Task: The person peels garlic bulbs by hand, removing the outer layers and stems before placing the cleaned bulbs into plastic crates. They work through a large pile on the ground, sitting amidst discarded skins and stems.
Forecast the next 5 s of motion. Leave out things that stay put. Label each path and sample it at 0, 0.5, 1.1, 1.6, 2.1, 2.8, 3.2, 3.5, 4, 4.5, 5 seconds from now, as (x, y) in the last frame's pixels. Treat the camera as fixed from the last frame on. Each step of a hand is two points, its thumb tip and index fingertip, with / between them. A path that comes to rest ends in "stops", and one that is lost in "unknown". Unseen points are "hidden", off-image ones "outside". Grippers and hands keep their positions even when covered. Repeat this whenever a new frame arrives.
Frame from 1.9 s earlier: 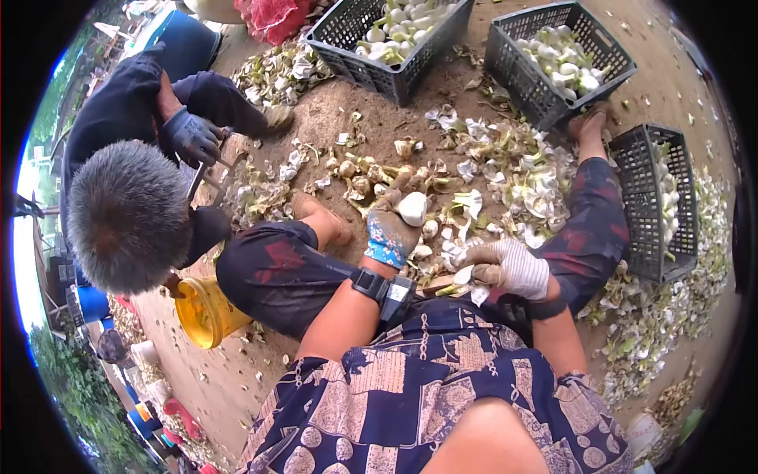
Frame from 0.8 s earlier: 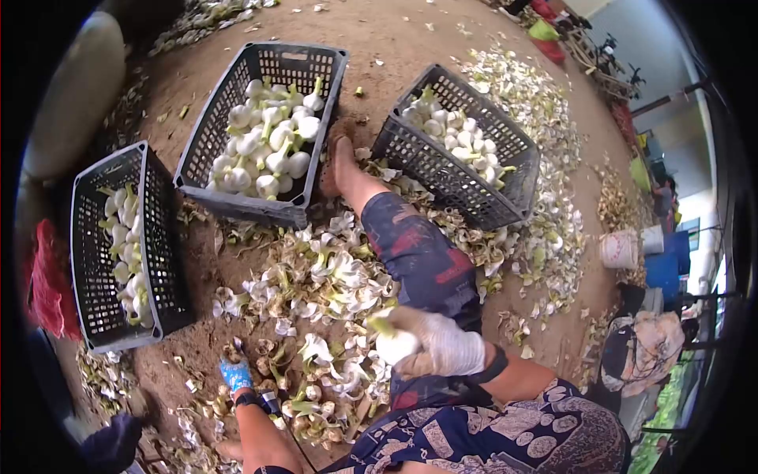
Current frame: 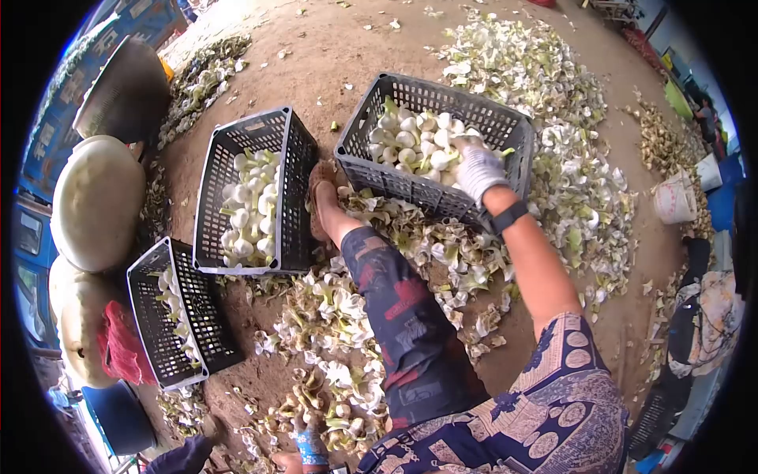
garlic bulb: hidden hidden hidden hidden hidden (412, 115) (410, 114) (305, 403) (290, 467) (306, 460) hidden
garlic bulb: hidden hidden hidden hidden hidden hidden hidden (317, 422) (309, 437) (302, 448) (297, 458)
left hand: (314, 416)/(304, 407) (336, 401)/(325, 393) (327, 394)/(317, 388) (307, 393)/(307, 385) (300, 450)/(276, 438) (335, 403)/(332, 394) (307, 391)/(317, 389) (283, 423)/(301, 385) (284, 469)/(281, 461) (290, 456)/(293, 447) (304, 461)/(281, 448)
right hand: (454, 164)/(450, 143) (435, 148)/(437, 147) (404, 117)/(406, 110) (440, 84)/(438, 78) (334, 409)/(338, 398) (419, 119)/(414, 112) (414, 127)/(410, 107) (319, 418)/(291, 369) (299, 468)/(294, 458) (313, 459)/(288, 450) (292, 458)/(291, 451)

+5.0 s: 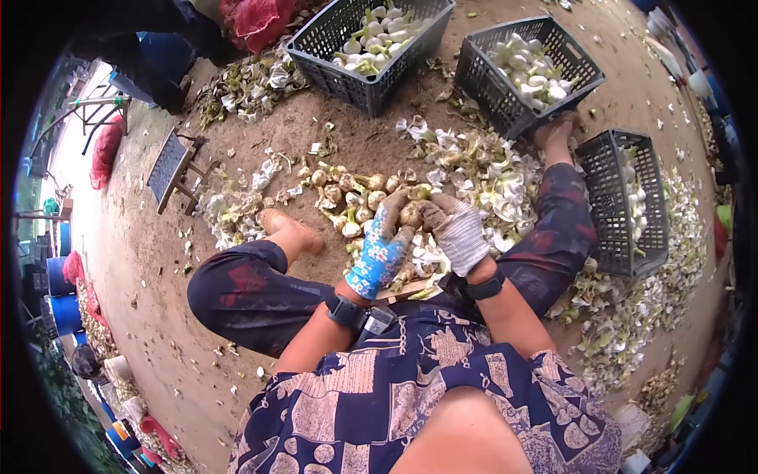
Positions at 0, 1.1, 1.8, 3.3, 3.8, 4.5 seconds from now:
garlic bulb: (411, 214) (416, 217) (402, 235) (387, 225) (478, 221) hidden
left hand: (406, 226)/(401, 191) (411, 228)/(409, 200) (392, 213)/(410, 213) (384, 203)/(396, 204) (393, 201)/(394, 199) (441, 198)/(437, 172)
right hand: (422, 209)/(420, 204) (448, 230)/(434, 228) (435, 244)/(450, 234) (415, 282)/(405, 254) (478, 221)/(476, 202) (486, 189)/(477, 191)

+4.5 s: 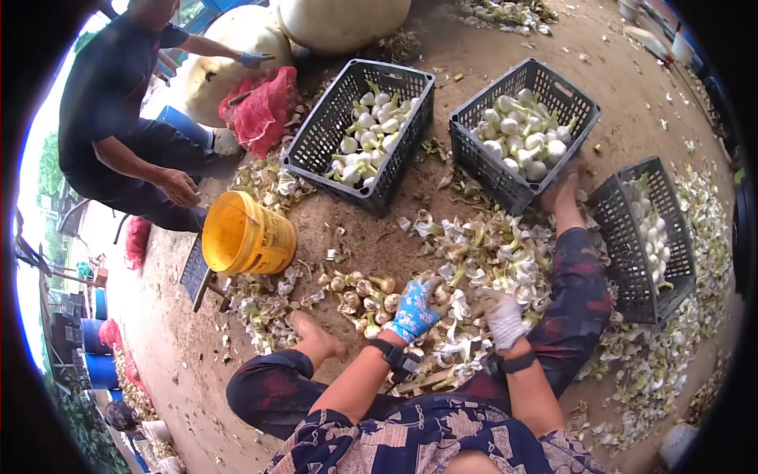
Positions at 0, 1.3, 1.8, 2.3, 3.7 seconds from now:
garlic bulb: (441, 292) (414, 385) (415, 372) (415, 351) (434, 353)
left hand: (444, 307)/(439, 281) (393, 372)/(425, 355) (421, 363)/(421, 348) (395, 345)/(400, 338) (396, 341)/(412, 325)
right hand: (486, 295)/(478, 296) (437, 395)/(425, 393) (432, 394)/(429, 382) (470, 351)/(477, 334) (441, 356)/(438, 330)

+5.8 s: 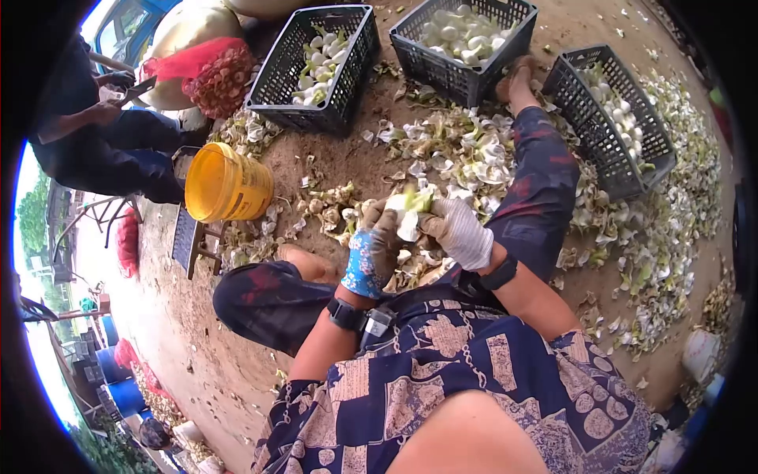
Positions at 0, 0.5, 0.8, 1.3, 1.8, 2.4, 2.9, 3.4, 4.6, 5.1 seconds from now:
garlic bulb: (402, 210) (391, 239) (395, 235) (411, 222) hidden hidden hidden hidden hidden hidden
garlic bulb: hidden hidden hidden hidden hidden (400, 187) (401, 227) (371, 220) (387, 227) (380, 224)
left hand: (380, 207)/(392, 200) (376, 210)/(399, 206) (377, 210)/(397, 194) (391, 193)/(413, 187) (348, 191)/(345, 185) (412, 192)/(389, 168) (406, 243)/(392, 200) (381, 226)/(385, 208) (358, 205)/(386, 206) (386, 218)/(384, 200)
right hand: (417, 215)/(413, 219) (456, 229)/(446, 215) (441, 224)/(430, 197) (426, 231)/(413, 195) (654, 133)/(661, 123) (407, 201)/(405, 170) (415, 213)/(407, 216) (392, 227)/(390, 232) (401, 270)/(395, 265) (392, 237)/(401, 230)

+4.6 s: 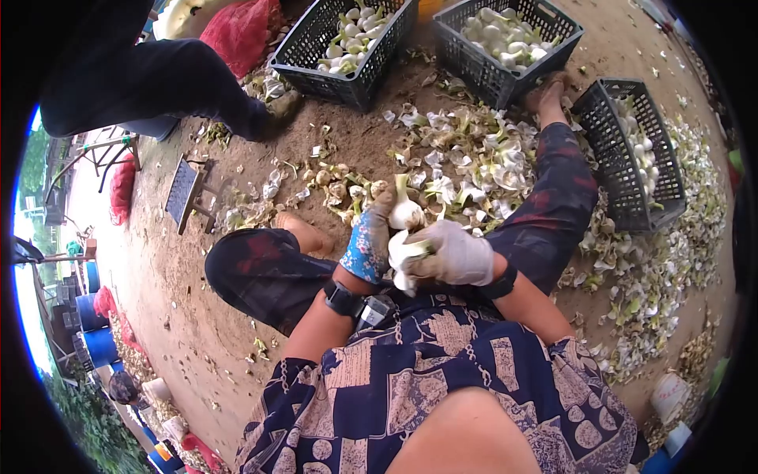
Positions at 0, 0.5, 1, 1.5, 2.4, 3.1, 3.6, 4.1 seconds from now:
garlic bulb: (405, 213) (400, 210) (360, 204) (513, 155) hidden hidden hidden hidden
garlic bulb: hidden hidden hidden hidden (448, 170) (461, 233) (432, 216) (428, 201)
left hand: (381, 185)/(407, 192) (410, 205)/(409, 185) (350, 190)/(374, 177) (420, 167)/(445, 166) (434, 158)/(432, 139) (465, 260)/(462, 188) (436, 204)/(452, 193) (416, 210)/(431, 177)
right hand: (418, 262)/(411, 255) (410, 225)/(418, 219) (476, 194)/(464, 205) (519, 163)/(515, 129) (447, 187)/(449, 150) (464, 231)/(457, 226) (460, 225)/(451, 233) (428, 237)/(435, 230)

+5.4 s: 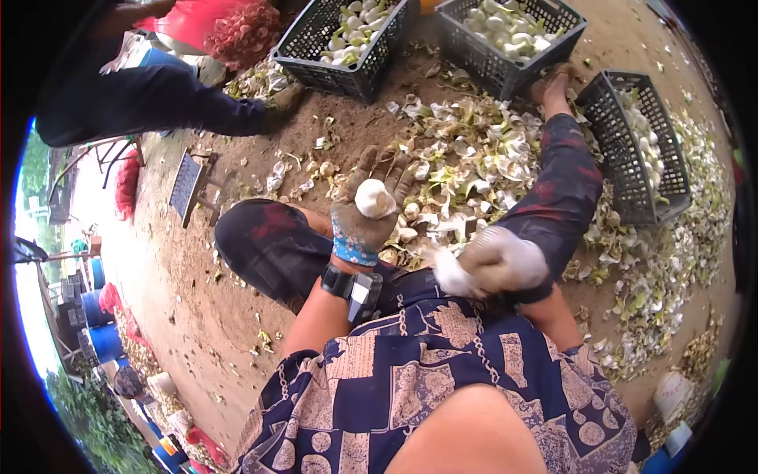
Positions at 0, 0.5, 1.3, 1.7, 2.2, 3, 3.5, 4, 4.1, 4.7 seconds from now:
garlic bulb: (373, 198) (406, 209) hidden hidden hidden hidden hidden hidden hidden hidden
garlic bulb: hidden hidden hidden hidden (464, 171) (427, 234) (422, 205) (417, 178) (416, 180) (431, 196)
left hand: (358, 170)/(376, 148) (398, 179)/(417, 171) (321, 159)/(299, 166) (390, 167)/(379, 154) (475, 186)/(464, 139) (445, 196)/(456, 193) (428, 193)/(434, 185) (402, 196)/(402, 182) (405, 201)/(408, 187) (407, 216)/(413, 207)
right hand: (472, 281)/(464, 276) (439, 218)/(434, 225) (597, 117)/(597, 100) (468, 145)/(459, 135) (478, 163)/(473, 165) (465, 186)/(456, 192) (436, 207)/(443, 211) (482, 188)/(490, 173) (450, 192)/(458, 178) (474, 181)/(484, 186)

